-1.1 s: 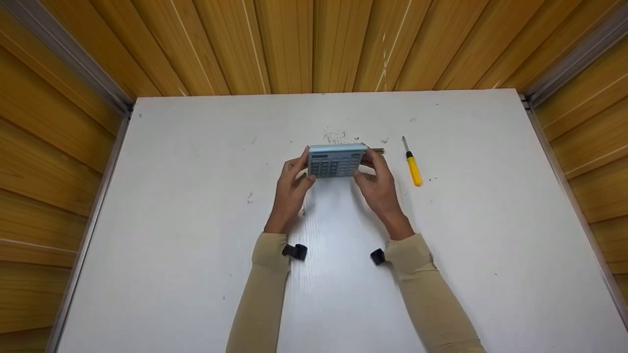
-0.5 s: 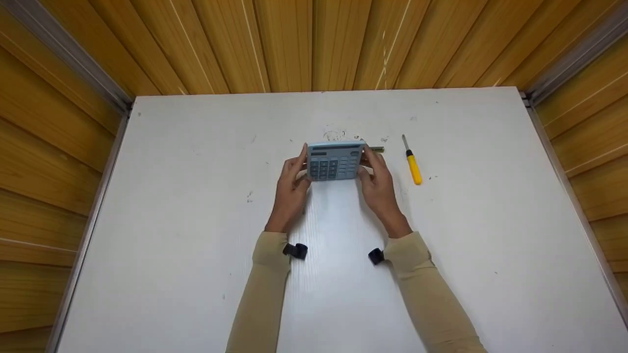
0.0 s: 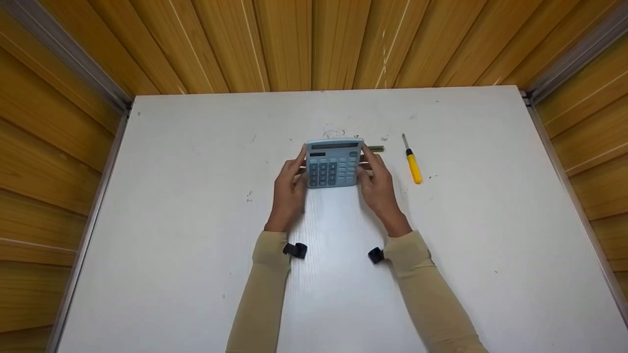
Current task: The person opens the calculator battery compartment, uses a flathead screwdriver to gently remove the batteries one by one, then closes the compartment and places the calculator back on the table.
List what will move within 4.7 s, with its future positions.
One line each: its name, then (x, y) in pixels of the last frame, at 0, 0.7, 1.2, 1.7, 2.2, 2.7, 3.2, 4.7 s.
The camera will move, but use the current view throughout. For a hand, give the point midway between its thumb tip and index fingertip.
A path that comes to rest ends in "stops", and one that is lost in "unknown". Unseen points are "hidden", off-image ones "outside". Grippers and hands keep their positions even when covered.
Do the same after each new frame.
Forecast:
left hand: (310, 162) (307, 165) (307, 167) (307, 168) (306, 171) (305, 173) (307, 177) (305, 165)
right hand: (365, 158) (360, 163) (357, 166) (357, 169) (356, 170) (357, 173) (356, 173) (354, 157)

